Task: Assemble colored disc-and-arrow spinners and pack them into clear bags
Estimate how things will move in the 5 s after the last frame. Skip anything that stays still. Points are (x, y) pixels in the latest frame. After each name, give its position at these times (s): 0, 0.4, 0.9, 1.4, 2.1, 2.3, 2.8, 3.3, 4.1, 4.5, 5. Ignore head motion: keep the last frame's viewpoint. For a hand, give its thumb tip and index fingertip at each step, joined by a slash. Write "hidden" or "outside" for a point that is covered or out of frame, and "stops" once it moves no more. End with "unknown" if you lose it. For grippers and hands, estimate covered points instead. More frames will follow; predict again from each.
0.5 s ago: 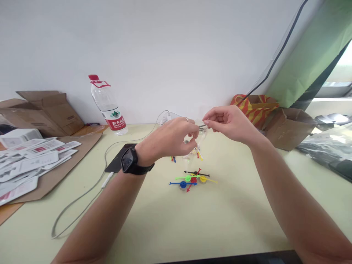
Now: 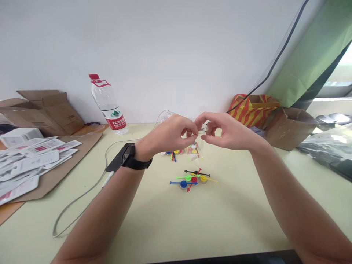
clear plastic bag: (196, 145) (199, 118) (199, 121) (198, 126) (185, 122) (187, 122) (197, 133) (202, 129) (203, 127) (202, 126) (201, 131)
yellow arrow spinner: (203, 179) (203, 179) (203, 179) (203, 179) (203, 179) (204, 176) (209, 135) (214, 121) (203, 138) (199, 142) (201, 145)
left hand: (194, 138)/(195, 144) (191, 115)/(192, 103) (195, 136)/(199, 120) (203, 153)/(208, 141) (193, 138)/(190, 131) (194, 143)/(192, 132) (195, 153)/(196, 140) (194, 154)/(197, 144) (196, 151)/(198, 140) (195, 151)/(198, 138) (198, 154)/(201, 146)
right hand: (203, 141)/(195, 131) (215, 122)/(213, 123) (215, 121)/(215, 122) (209, 121)/(207, 116) (210, 193)/(212, 179) (213, 180)/(211, 175) (215, 134)/(217, 139) (222, 117)/(218, 119) (217, 123)/(220, 127) (213, 119)/(212, 113) (208, 123)/(208, 125)

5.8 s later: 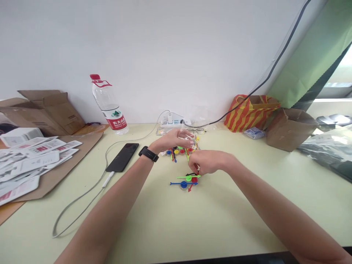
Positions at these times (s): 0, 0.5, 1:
red arrow spinner: (194, 180) (202, 168) (216, 124)
green arrow spinner: (188, 177) (197, 171) (209, 189)
right hand: (205, 173)/(201, 176) (209, 163)/(209, 165) (227, 116)/(227, 115)

